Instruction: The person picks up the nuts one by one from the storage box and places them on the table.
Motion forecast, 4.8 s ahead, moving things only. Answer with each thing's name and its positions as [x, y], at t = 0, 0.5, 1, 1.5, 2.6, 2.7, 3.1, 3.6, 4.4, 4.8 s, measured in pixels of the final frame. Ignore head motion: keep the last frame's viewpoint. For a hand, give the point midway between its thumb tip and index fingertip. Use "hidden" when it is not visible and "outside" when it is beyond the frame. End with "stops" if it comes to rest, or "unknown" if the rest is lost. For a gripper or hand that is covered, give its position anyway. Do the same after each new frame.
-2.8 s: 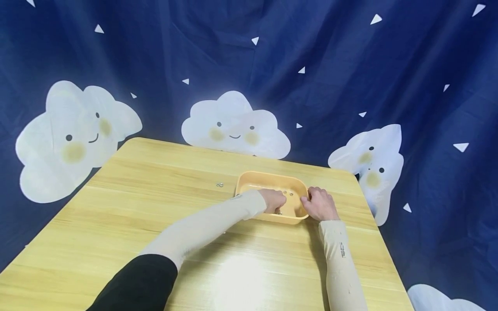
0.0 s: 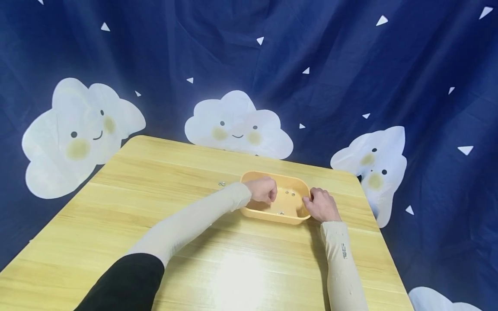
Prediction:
left hand: [270, 204] [262, 194] [254, 187] [241, 180] [226, 183] stops

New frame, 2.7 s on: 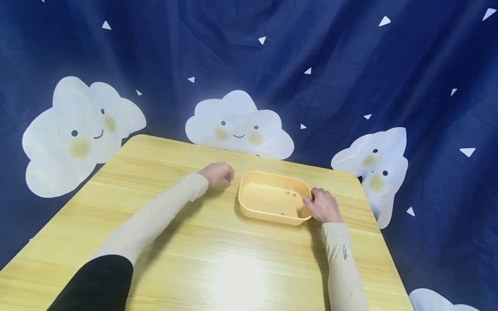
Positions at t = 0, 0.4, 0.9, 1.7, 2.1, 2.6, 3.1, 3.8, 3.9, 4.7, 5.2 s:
left hand: [227, 183] [229, 185] [226, 185] [227, 187] [226, 186] [229, 175] [244, 167] [257, 205] [256, 207] [272, 213] [273, 213]

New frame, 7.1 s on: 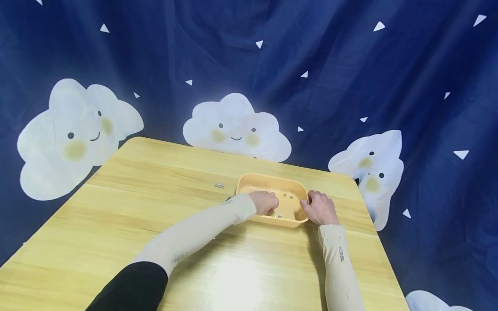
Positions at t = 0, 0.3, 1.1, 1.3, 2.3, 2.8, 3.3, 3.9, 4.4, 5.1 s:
left hand: [268, 214] [267, 213] [266, 215] [266, 215] [253, 209] [244, 200] [242, 194] [227, 183] [211, 183] [208, 186]

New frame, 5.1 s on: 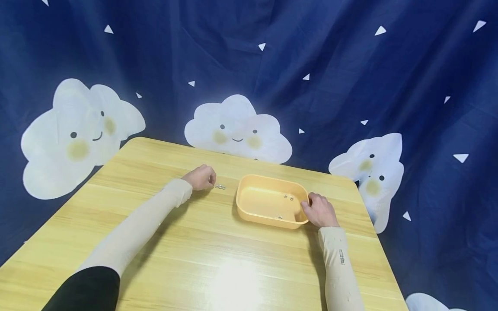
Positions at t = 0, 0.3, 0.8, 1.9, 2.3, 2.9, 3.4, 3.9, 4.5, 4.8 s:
left hand: [210, 187] [210, 187] [210, 187] [211, 187] [212, 187] [214, 173] [236, 167] [261, 181] [275, 198] [276, 202]

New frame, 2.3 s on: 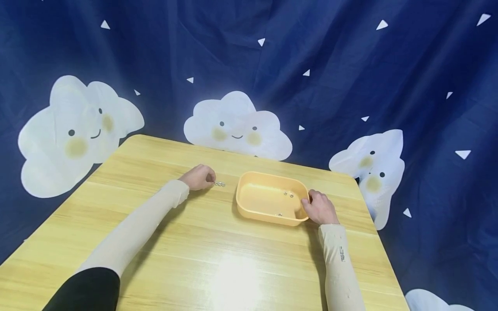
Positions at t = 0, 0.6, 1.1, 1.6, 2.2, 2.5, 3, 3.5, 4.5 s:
left hand: [212, 184] [213, 171] [236, 165] [260, 179] [275, 196] [276, 200] [284, 202] [284, 203] [283, 209]

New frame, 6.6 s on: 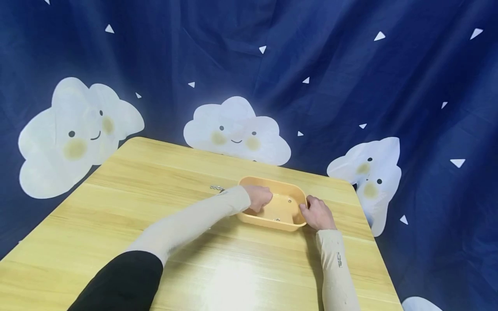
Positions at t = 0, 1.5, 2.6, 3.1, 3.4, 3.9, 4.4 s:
left hand: [257, 207] [240, 201] [232, 185] [217, 185] [209, 184] [206, 185] [205, 186]

